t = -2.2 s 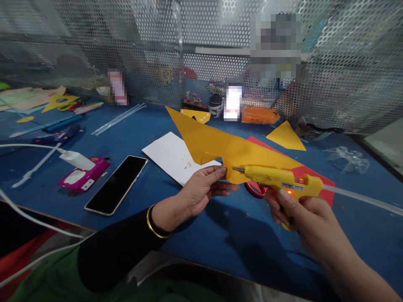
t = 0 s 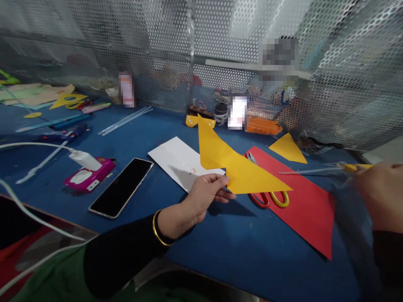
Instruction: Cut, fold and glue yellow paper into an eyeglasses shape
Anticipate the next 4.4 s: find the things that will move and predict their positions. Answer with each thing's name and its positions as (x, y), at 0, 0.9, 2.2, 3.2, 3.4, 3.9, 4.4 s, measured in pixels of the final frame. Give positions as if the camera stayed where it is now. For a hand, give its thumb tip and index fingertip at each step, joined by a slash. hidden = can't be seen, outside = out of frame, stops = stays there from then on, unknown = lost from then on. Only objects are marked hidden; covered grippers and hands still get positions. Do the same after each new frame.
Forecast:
large yellow folded paper: (232, 165) (242, 174) (238, 178) (238, 177) (237, 178) (249, 170) (246, 167)
yellow hot glue gun: (358, 169) (368, 176) stops
left hand: (230, 179)/(230, 183) (238, 193)/(235, 196) (244, 195)/(234, 189) (248, 192)/(236, 192) (247, 196)/(236, 198) (235, 175)/(232, 181) (223, 170)/(221, 184)
right hand: (346, 153)/(376, 161) (251, 199)/(250, 183) (249, 200)/(243, 184) (248, 198)/(244, 183) (247, 198)/(244, 184) (255, 188)/(251, 174) (251, 185)/(246, 175)

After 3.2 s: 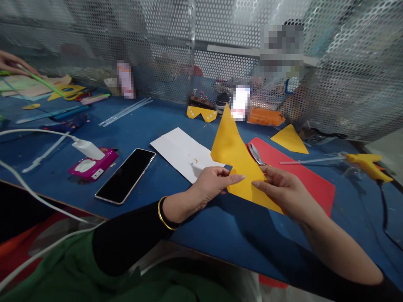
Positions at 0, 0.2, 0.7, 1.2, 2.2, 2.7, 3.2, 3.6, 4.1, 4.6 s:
large yellow folded paper: (239, 164) (238, 166) (250, 157) (247, 155) (254, 150) (260, 148) (241, 158) (238, 161) (242, 160) (242, 161)
left hand: (249, 178)/(238, 179) (249, 182)/(238, 184) (236, 162)/(234, 168) (224, 158)/(223, 172) (234, 161)/(224, 181) (250, 189)/(241, 188) (245, 169)/(232, 175) (246, 176)/(226, 181) (244, 166)/(232, 181) (241, 171)/(231, 179)
right hand: (249, 183)/(245, 170) (248, 183)/(245, 172) (256, 174)/(252, 161) (252, 172)/(247, 163) (259, 166)/(254, 160) (263, 163)/(260, 159) (250, 177)/(244, 166) (245, 182)/(239, 170) (249, 178)/(242, 169) (248, 179)/(241, 170)

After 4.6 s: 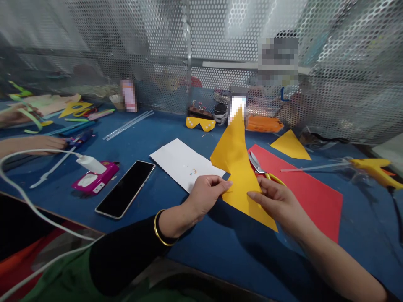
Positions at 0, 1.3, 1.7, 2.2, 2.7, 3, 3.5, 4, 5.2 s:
large yellow folded paper: (240, 173) (245, 177) (244, 177) (239, 185) (243, 186) (240, 185) (241, 185) (247, 203) (233, 238)
left hand: (238, 183)/(230, 192) (229, 183)/(230, 190) (231, 181)/(233, 189) (230, 181)/(229, 187) (232, 185)/(230, 192) (230, 182)/(229, 189) (229, 183)/(228, 189) (233, 187)/(229, 196) (226, 227)/(228, 214)
right hand: (246, 192)/(240, 181) (257, 200)/(240, 182) (253, 202)/(234, 187) (248, 206)/(228, 187) (253, 204)/(233, 191) (247, 206)/(226, 189) (247, 205)/(227, 192) (269, 186)/(265, 187) (240, 254)/(235, 221)

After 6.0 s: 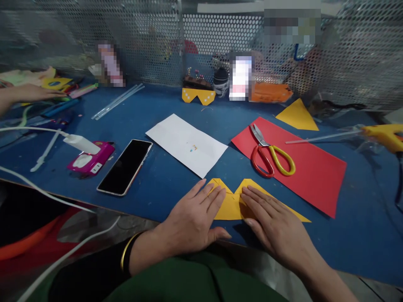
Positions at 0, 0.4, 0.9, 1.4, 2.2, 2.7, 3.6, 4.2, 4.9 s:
left hand: (232, 238)/(226, 193) (219, 214)/(219, 190) (212, 205)/(197, 214) (234, 229)/(223, 191) (239, 230)/(226, 186) (241, 233)/(224, 186) (238, 231)/(223, 190) (233, 223)/(222, 193) (239, 234)/(225, 187)
right hand: (248, 218)/(242, 197) (264, 202)/(262, 193) (264, 202)/(258, 200) (245, 213)/(242, 188) (234, 210)/(243, 177) (240, 215)/(242, 188) (239, 216)/(244, 193) (238, 215)/(244, 189) (229, 214)/(243, 178)

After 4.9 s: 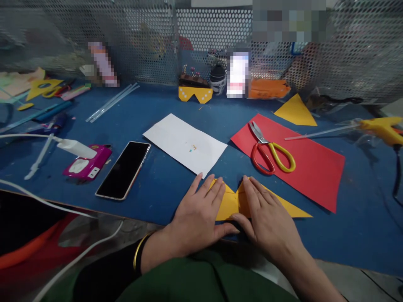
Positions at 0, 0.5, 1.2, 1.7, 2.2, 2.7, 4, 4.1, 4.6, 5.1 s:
large yellow folded paper: (234, 204) (234, 204) (236, 203) (233, 196) (232, 196) (237, 197) (236, 191) stops
left hand: (242, 232)/(227, 186) (236, 224)/(225, 187) (222, 226)/(218, 196) (211, 205)/(215, 202) (220, 211)/(223, 205) (233, 212)/(229, 211) (237, 199)/(233, 203) (237, 199)/(233, 203) (233, 195)/(232, 201) (234, 194)/(231, 200)
right hand: (231, 212)/(244, 176) (234, 220)/(248, 182) (265, 221)/(277, 193) (270, 220)/(256, 207) (254, 215)/(245, 209) (251, 215)/(245, 213) (244, 200)/(243, 205) (244, 199)/(243, 205) (244, 198)/(243, 204) (245, 197)/(247, 206)

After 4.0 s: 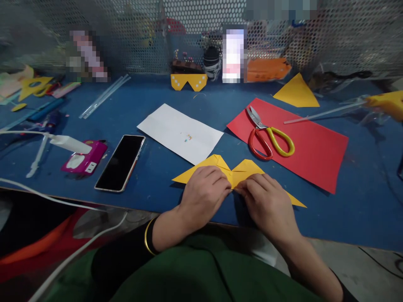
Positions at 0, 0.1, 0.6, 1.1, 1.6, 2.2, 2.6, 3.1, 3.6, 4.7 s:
white paper sheet: (180, 133) (180, 133) (180, 133) (180, 133) (180, 133) (180, 133) (180, 133) (180, 133) (175, 129) (168, 113)
red and yellow handled scissors: (266, 134) (266, 134) (266, 134) (266, 134) (266, 134) (266, 134) (266, 134) (266, 134) (267, 133) (281, 127)
left hand: (232, 186)/(229, 190) (232, 185)/(229, 189) (229, 182)/(227, 188) (229, 181)/(227, 187) (229, 180)/(226, 185) (240, 210)/(234, 187) (240, 212)/(235, 188) (230, 186)/(230, 187) (214, 143)/(207, 138) (222, 141)/(222, 135)
right hand: (240, 186)/(239, 192) (240, 185)/(240, 191) (240, 184)/(240, 190) (241, 184)/(243, 192) (243, 183)/(247, 190) (243, 186)/(246, 191) (248, 188)/(251, 193) (248, 186)/(251, 193) (257, 154)/(262, 150) (277, 151)/(278, 144)

